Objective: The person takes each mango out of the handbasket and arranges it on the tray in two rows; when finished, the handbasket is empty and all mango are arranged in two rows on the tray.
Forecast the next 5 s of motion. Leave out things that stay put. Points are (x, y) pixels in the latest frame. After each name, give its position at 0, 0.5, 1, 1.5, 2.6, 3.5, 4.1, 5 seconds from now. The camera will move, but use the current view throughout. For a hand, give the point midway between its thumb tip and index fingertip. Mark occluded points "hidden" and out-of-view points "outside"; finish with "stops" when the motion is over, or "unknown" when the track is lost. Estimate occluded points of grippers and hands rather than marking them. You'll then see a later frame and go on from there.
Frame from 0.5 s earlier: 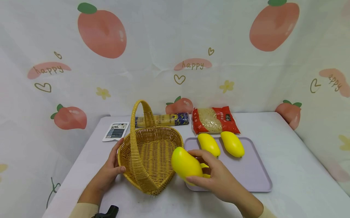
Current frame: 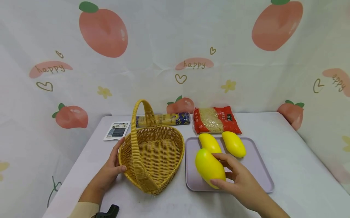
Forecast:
yellow mango: (210, 168) (237, 160) (240, 168) stops
right hand: (209, 168) (238, 158) (240, 164) (238, 169) (239, 166) (241, 170) (243, 173) (244, 172)

